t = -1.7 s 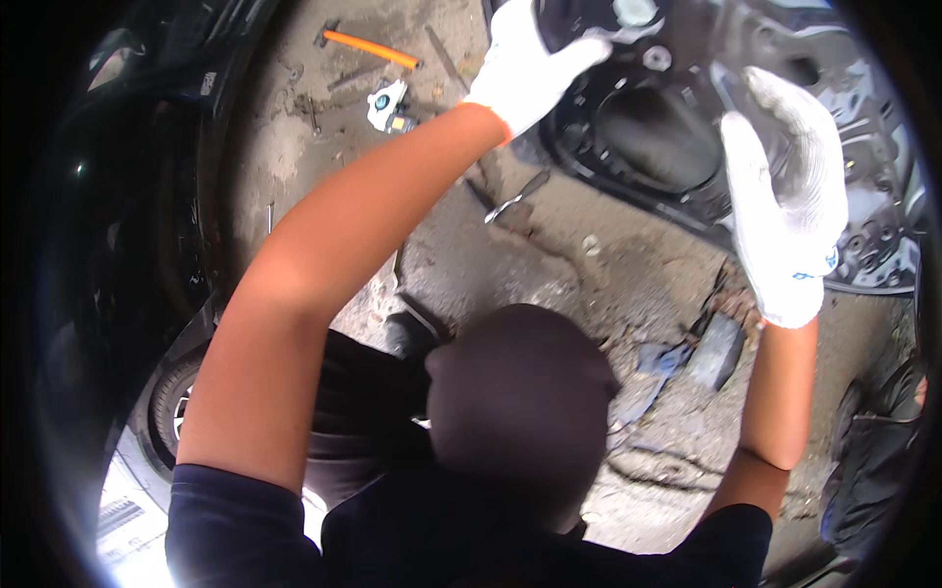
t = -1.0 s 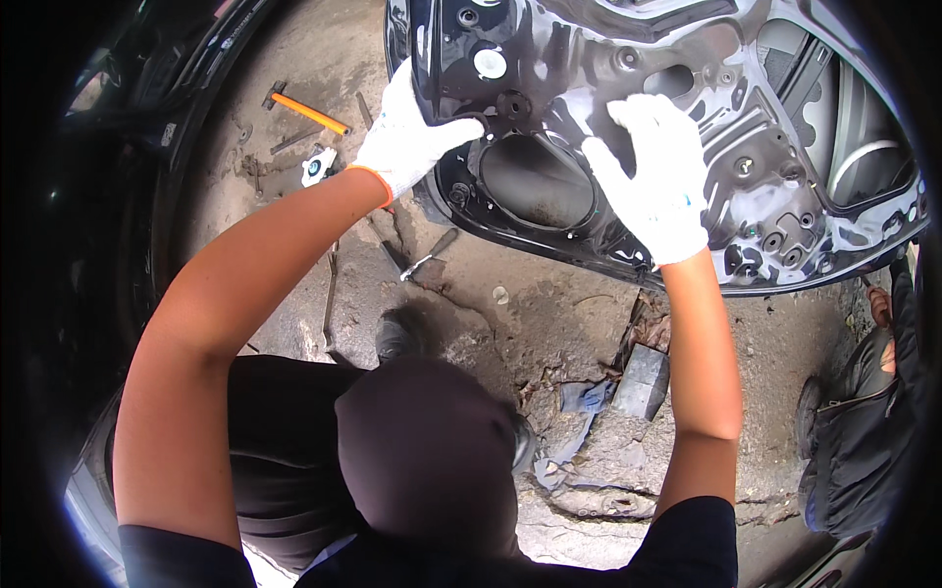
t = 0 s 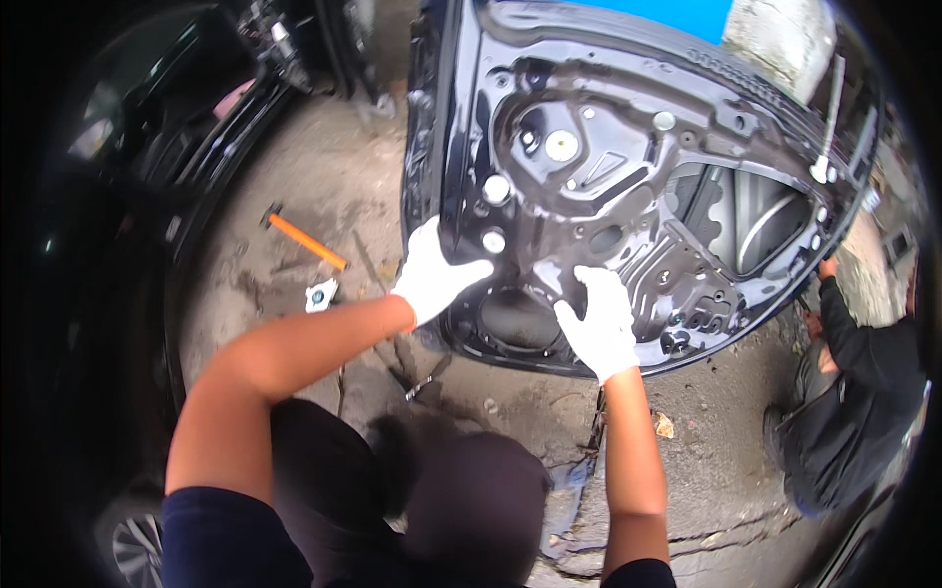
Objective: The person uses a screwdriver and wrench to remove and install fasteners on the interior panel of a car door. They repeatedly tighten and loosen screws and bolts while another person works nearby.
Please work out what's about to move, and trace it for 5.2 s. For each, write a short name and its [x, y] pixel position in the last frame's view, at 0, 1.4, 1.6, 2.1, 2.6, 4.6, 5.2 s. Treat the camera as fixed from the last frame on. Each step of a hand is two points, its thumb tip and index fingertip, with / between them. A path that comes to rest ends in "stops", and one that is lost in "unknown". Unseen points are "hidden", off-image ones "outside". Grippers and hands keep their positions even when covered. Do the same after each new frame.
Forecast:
forked metal clip pry tool: [341, 391] [341, 391] [341, 391] [341, 391] [341, 391] [523, 241] [668, 199]
left hand: [486, 271]/[452, 221] [467, 273]/[425, 219] [462, 274]/[424, 218] [464, 275]/[429, 217] [469, 278]/[431, 211] [505, 217]/[514, 217] [486, 226]/[464, 158]
right hand: [563, 307]/[581, 274] [643, 190]/[659, 198] [642, 193]/[658, 199] [644, 196]/[660, 199] [635, 206]/[654, 192] [526, 249]/[506, 276] [636, 199]/[618, 204]

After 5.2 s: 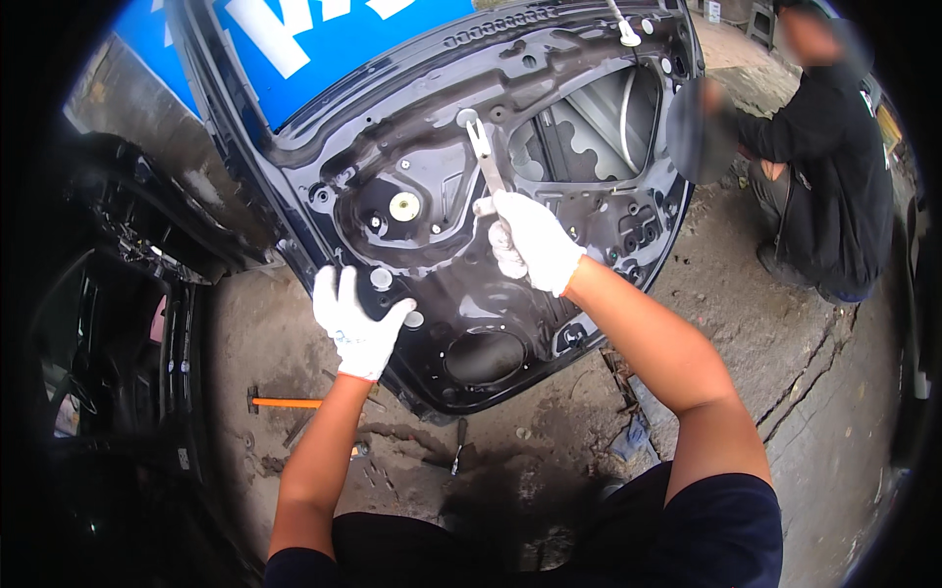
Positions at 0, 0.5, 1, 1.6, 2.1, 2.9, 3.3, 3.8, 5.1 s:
forked metal clip pry tool: [497, 191] [497, 193] [484, 192] [499, 191] [516, 175] [476, 186] [525, 168] [513, 166] [497, 169]
right hand: [495, 197]/[484, 213] [497, 195]/[489, 221] [486, 193]/[483, 221] [496, 192]/[491, 222] [524, 198]/[525, 198] [497, 188]/[497, 207] [538, 170]/[551, 179] [532, 170]/[547, 176] [522, 173]/[518, 195]

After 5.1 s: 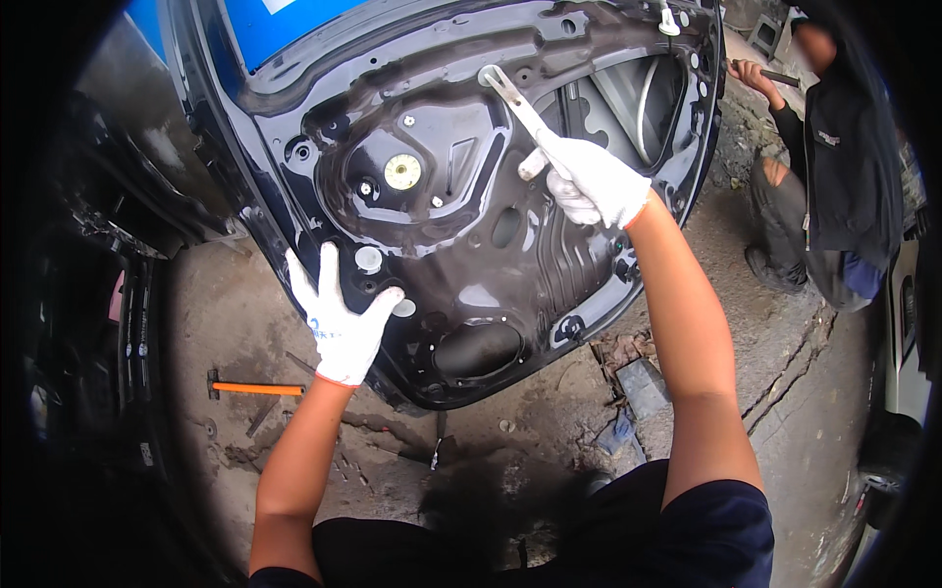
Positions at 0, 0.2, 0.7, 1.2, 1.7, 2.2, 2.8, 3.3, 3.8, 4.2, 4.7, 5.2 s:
forked metal clip pry tool: [543, 137] [532, 128] [556, 81] [553, 77] [533, 104] [518, 115] [482, 148] [477, 151] [471, 144] [485, 137] [471, 143] [474, 141]
right hand: [541, 146]/[532, 170] [533, 131]/[536, 144] [548, 85]/[566, 80] [568, 92]/[570, 81] [548, 118]/[549, 115] [528, 129]/[529, 126] [488, 137]/[496, 175] [487, 144]/[493, 179] [481, 133]/[482, 172] [499, 123]/[508, 151] [474, 131]/[478, 167] [483, 137]/[489, 170]

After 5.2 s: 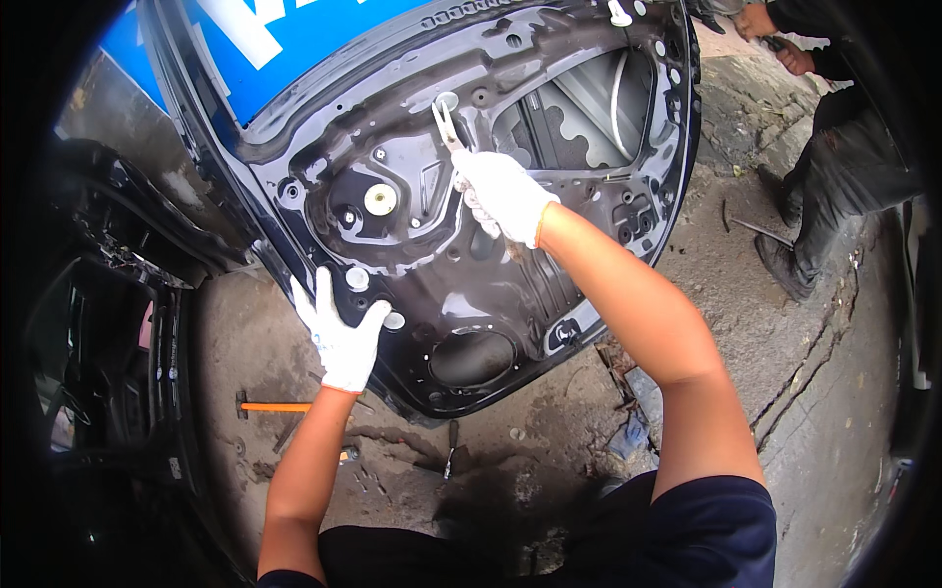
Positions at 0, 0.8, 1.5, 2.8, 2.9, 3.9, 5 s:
forked metal clip pry tool: [462, 162] [426, 271] [414, 509] stops
left hand: [383, 307]/[319, 268] [376, 313]/[314, 275] [369, 438]/[364, 451] [403, 352]/[337, 320] [405, 354]/[337, 320] [400, 364]/[337, 336] [401, 368]/[341, 336]
right hand: [454, 158]/[462, 188] [430, 297]/[428, 291] [476, 383]/[473, 359] [544, 232]/[548, 203] [545, 233]/[549, 204] [561, 172]/[567, 169] [557, 197]/[569, 147]

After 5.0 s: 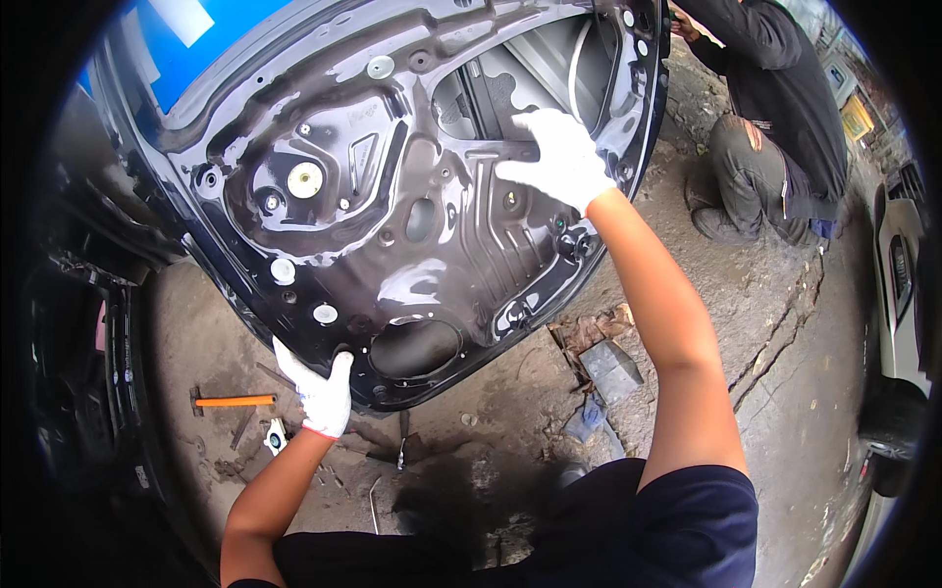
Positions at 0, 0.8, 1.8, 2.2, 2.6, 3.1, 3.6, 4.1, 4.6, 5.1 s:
left hand: [343, 358]/[280, 328] [342, 357]/[279, 329] [344, 358]/[281, 328] [343, 363]/[280, 330] [342, 363]/[279, 331] [347, 357]/[279, 332] [362, 347]/[288, 322] [368, 368]/[296, 315] [357, 370]/[305, 319] [405, 516]/[393, 516]
right hand: [505, 170]/[521, 116] [517, 196]/[527, 144] [513, 183]/[515, 135] [481, 155]/[504, 115] [482, 126]/[506, 112] [478, 131]/[499, 106] [490, 147]/[504, 122] [447, 327]/[404, 302] [450, 329]/[413, 296] [444, 344]/[407, 309]

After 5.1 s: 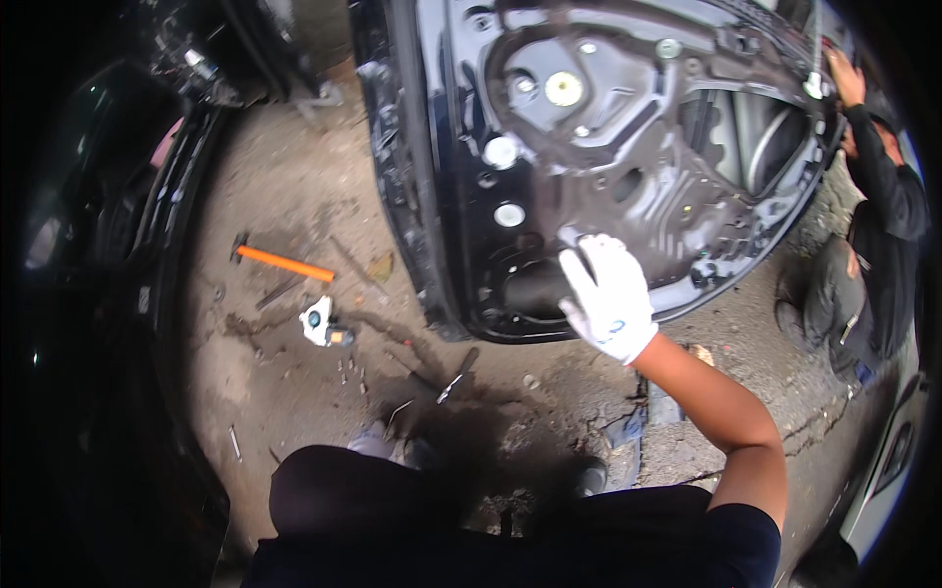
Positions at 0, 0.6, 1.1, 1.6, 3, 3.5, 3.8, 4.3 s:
forked metal clip pry tool: [395, 413] [535, 259] [602, 215] [612, 212] [622, 199] [664, 170] [659, 159] [658, 162]
left hand: [402, 446]/[389, 441] [537, 286]/[540, 287] [502, 193]/[512, 132] [560, 215]/[587, 175] [580, 128]/[557, 120] [570, 134]/[553, 99] [578, 142]/[563, 105] [581, 141]/[565, 107]
right hand: [573, 302]/[567, 254] [568, 278]/[532, 260] [601, 221]/[576, 227] [610, 223]/[590, 237] [618, 195]/[605, 215] [669, 205]/[665, 164] [665, 189]/[660, 162] [667, 194]/[663, 171]

